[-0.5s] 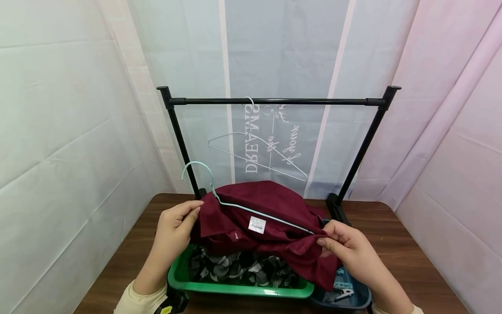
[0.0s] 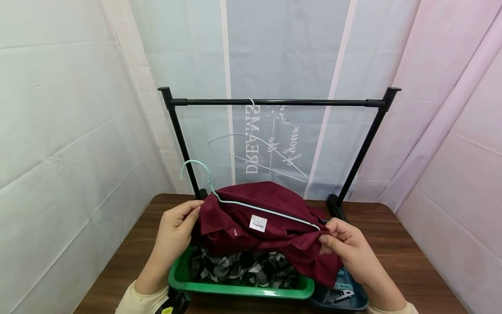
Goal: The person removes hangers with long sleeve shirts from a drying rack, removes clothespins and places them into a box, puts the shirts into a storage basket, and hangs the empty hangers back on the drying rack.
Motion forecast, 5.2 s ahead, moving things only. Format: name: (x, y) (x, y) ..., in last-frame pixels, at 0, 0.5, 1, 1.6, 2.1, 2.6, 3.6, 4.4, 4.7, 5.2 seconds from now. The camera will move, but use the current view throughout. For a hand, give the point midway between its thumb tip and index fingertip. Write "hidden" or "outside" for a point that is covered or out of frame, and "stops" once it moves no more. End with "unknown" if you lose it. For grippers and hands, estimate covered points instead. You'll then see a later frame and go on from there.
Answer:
light blue wire hanger: (219, 207) (218, 205) (216, 202) (221, 206) (226, 211) (237, 220) (260, 207) (286, 196) (292, 194) (299, 192)
left hand: (207, 208) (208, 208) (207, 207) (211, 210) (214, 214) (224, 222) (219, 218) (214, 215) stops
right hand: (327, 241) (323, 243) (303, 251) (300, 258) (330, 232) (314, 241) (342, 225) (366, 218) (371, 218) (378, 217)

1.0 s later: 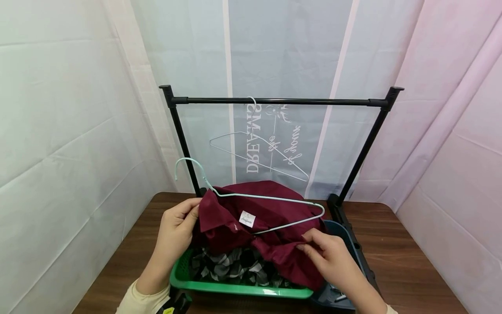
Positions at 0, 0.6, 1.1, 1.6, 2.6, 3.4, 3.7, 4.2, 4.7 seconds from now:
light blue wire hanger: (217, 201) (222, 205) (227, 210) (238, 220) (261, 207) (287, 195) (293, 194) (301, 192) (311, 191)
left hand: (208, 206) (212, 209) (215, 213) (225, 221) (220, 218) (215, 214) (214, 214) (212, 214) (209, 216)
right hand: (304, 251) (301, 257) (331, 232) (315, 241) (343, 225) (368, 219) (373, 218) (379, 217) (393, 217)

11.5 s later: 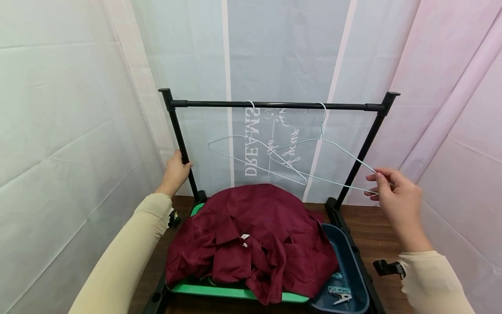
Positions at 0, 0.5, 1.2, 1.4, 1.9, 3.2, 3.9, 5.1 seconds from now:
left hand: (188, 160) (189, 161) (190, 163) (190, 164) (190, 163) (191, 166) (181, 159) (196, 232)
right hand: (380, 172) (377, 175) (381, 176) (382, 178) (383, 187) (364, 216) (359, 217) (343, 228)

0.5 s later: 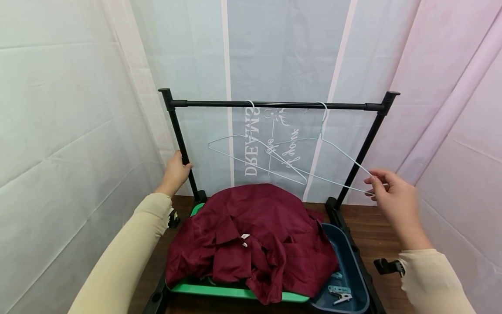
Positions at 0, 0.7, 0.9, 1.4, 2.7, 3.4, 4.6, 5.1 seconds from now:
left hand: (189, 161) (190, 163) (190, 163) (190, 163) (191, 166) (181, 159) (196, 232) (194, 230)
right hand: (377, 175) (381, 175) (382, 177) (383, 187) (363, 216) (359, 217) (342, 228) (331, 245)

